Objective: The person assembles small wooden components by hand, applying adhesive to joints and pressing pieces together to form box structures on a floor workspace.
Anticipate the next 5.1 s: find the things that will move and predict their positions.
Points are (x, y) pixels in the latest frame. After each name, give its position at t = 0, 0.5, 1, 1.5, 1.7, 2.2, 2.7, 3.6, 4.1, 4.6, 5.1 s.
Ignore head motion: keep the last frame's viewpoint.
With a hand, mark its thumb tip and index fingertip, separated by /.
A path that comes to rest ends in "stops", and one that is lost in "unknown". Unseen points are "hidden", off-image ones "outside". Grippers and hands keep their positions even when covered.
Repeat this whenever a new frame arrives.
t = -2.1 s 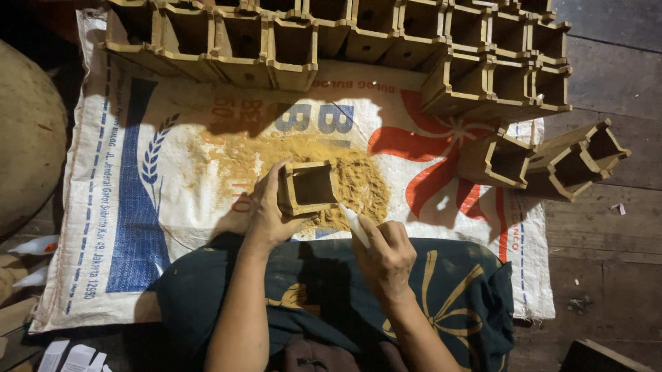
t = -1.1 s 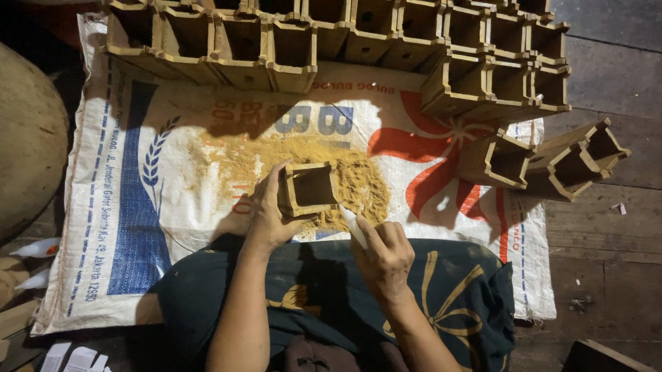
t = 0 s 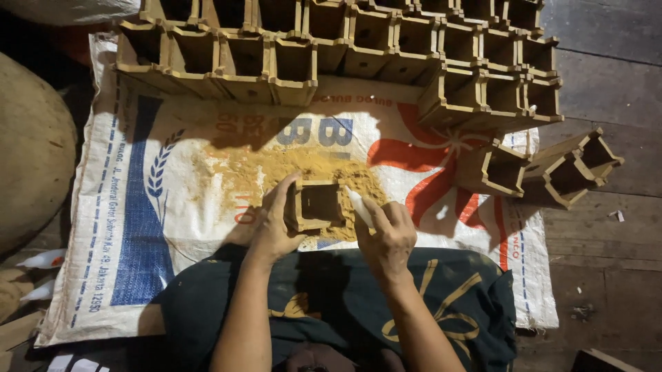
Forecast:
small wooden box: (317, 205) (317, 204) (317, 204) (319, 204) (319, 206) (319, 206) (318, 206) (314, 205) (313, 203) (342, 126) (362, 76)
white glue bottle: (360, 208) (353, 205) (354, 205) (359, 204) (340, 204) (322, 207) (334, 209) (324, 244) (359, 230) (420, 212) (417, 209)
left hand: (307, 236)/(297, 177) (305, 236)/(296, 175) (308, 233)/(296, 176) (311, 232)/(297, 175) (315, 233)/(299, 178) (315, 228)/(300, 182) (318, 234)/(299, 178) (306, 223)/(294, 177) (318, 227)/(291, 174) (359, 151)/(313, 114) (363, 95)/(372, 83)
right hand: (362, 211)/(364, 202) (356, 206)/(358, 200) (357, 205)/(359, 200) (360, 208)/(364, 199) (343, 207)/(345, 199) (324, 208)/(325, 202) (337, 213)/(338, 206) (324, 244)/(326, 236) (360, 238)/(370, 228) (413, 221)/(420, 209) (410, 216)/(416, 206)

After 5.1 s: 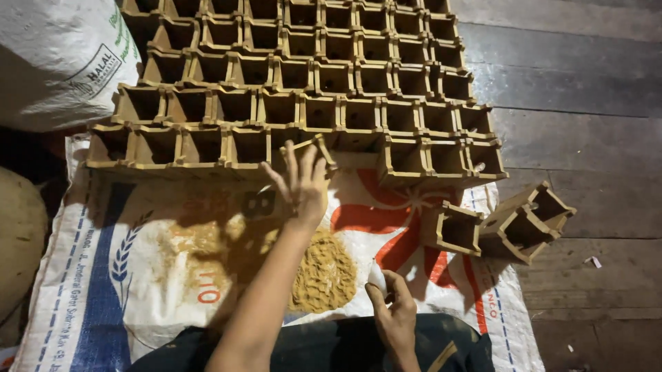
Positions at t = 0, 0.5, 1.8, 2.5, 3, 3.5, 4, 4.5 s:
small wooden box: (309, 157) (293, 148) (276, 152) stops
white glue bottle: (376, 278) (372, 279) (364, 284) (360, 279) (357, 276) (354, 277) stops
small wooden box: (110, 148) (110, 148) (110, 148) (77, 139) (77, 143) (75, 155) stops
small wooden box: (155, 148) (155, 148) (155, 148) (141, 151) (140, 150) (123, 154) stops
small wooden box: (203, 148) (203, 148) (203, 148) (203, 148) (203, 148) (194, 144) (168, 146) (176, 151)
small wooden box: (249, 149) (249, 149) (249, 149) (249, 149) (249, 149) (249, 149) (229, 151) (229, 152)
left hand: (315, 171)/(320, 162) (299, 167)/(289, 171) (292, 168)/(285, 158) (122, 155)/(113, 157) (119, 153)/(111, 154) (240, 151)/(202, 121) (198, 149)/(190, 128) (275, 160)/(255, 150)
right hand: (369, 285)/(376, 274) (364, 286)/(371, 274) (355, 289)/(365, 277) (352, 282)/(362, 273) (349, 283)/(359, 274) (348, 285)/(358, 276) (344, 287)/(352, 276) (342, 287)/(351, 277)

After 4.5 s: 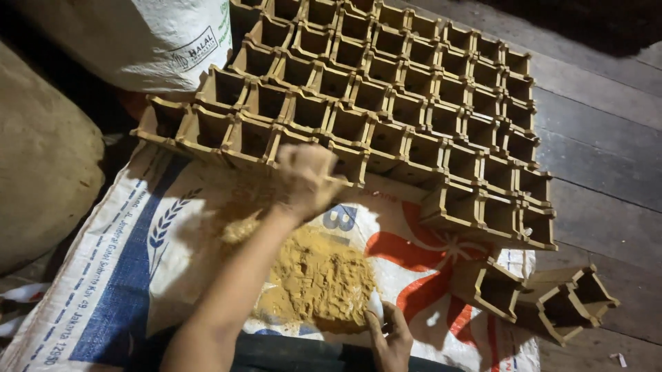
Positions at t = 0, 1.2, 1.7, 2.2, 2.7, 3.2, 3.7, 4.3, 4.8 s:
white glue bottle: (376, 306) (370, 307) (367, 303) (374, 306) (393, 312) (388, 315) (382, 310) (386, 310) (389, 321)
small wooden box: (292, 150) (292, 150) (292, 150) (292, 150) (292, 150) (292, 150) (298, 153) (298, 161) (298, 161)
left hand: (340, 173)/(325, 159) (207, 126)/(189, 117) (197, 127)/(192, 125) (212, 123)/(191, 107) (279, 170)/(284, 165) (290, 162)/(288, 153) (292, 163)/(300, 161) (303, 214)/(300, 189) (274, 321)/(265, 297)
right hand: (367, 313)/(377, 305) (364, 313)/(375, 304) (362, 312)/(372, 304) (369, 312)/(378, 303) (379, 310)/(388, 307) (376, 314)/(386, 306) (373, 310)/(379, 306) (381, 316)/(390, 303) (389, 325)/(402, 305)

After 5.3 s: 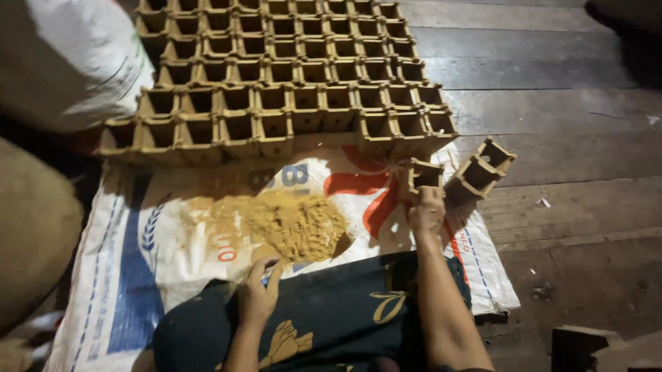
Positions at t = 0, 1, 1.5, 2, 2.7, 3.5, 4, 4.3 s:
small wooden box with cutout: (424, 180) (259, 258) (279, 256) (252, 243) (280, 247) (288, 242) (288, 244) (285, 248)
left hand: (278, 267)/(277, 261) (268, 265)/(248, 265) (260, 257)/(254, 267) (235, 238)/(237, 246) (259, 251)/(257, 246) (270, 249)/(270, 249) (287, 261)/(273, 258) (280, 254)/(271, 260)
right hand: (418, 208)/(420, 191) (283, 281)/(289, 239) (292, 281)/(294, 233) (300, 240)/(298, 232) (311, 232)/(313, 227) (310, 224)/(312, 222) (302, 230)/(310, 215) (296, 234)/(301, 223)

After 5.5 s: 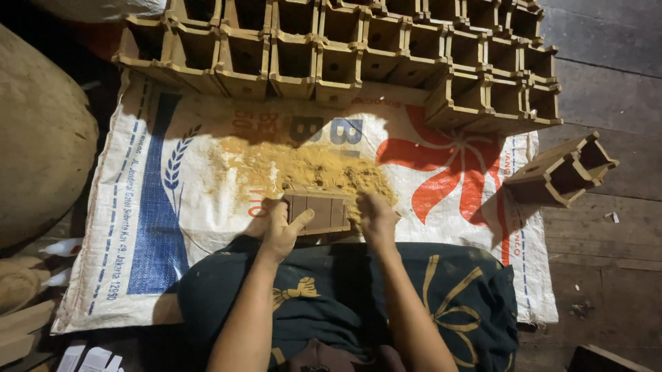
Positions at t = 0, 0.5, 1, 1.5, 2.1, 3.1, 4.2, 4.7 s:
left hand: (305, 213)/(295, 220) (306, 215)/(300, 220) (311, 219)/(305, 219) (307, 215)/(298, 217) (319, 220)/(304, 218) (321, 220)/(308, 215) (313, 219)/(305, 215) (323, 216)/(308, 215)
right hand: (359, 203)/(357, 193) (356, 203)/(359, 199) (347, 203)/(353, 191) (353, 207)/(353, 208) (337, 204)/(347, 190) (342, 198)/(345, 190) (342, 198)/(343, 194) (331, 193)/(339, 187)

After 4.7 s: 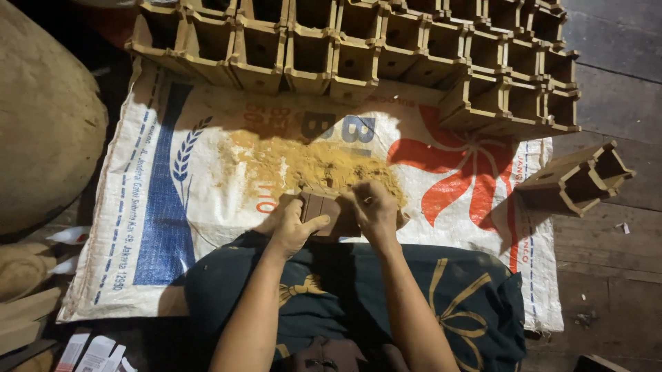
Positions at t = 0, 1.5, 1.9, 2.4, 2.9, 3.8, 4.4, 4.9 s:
small wooden box with cutout: (330, 214) (329, 210) (331, 208) (331, 205) (327, 204) (324, 206) (322, 199) (331, 209)
left hand: (335, 217)/(319, 215) (324, 217)/(314, 217) (320, 216)/(309, 216) (332, 220)/(317, 213) (333, 227)/(326, 204) (330, 225)/(320, 209) (323, 215)/(310, 199) (332, 230)/(324, 207)
right hand: (343, 194)/(352, 188) (350, 197)/(354, 188) (367, 193)/(366, 186) (372, 190)/(374, 192) (327, 212)/(331, 185) (320, 218)/(327, 189) (357, 213)/(358, 208) (348, 193)/(350, 197)

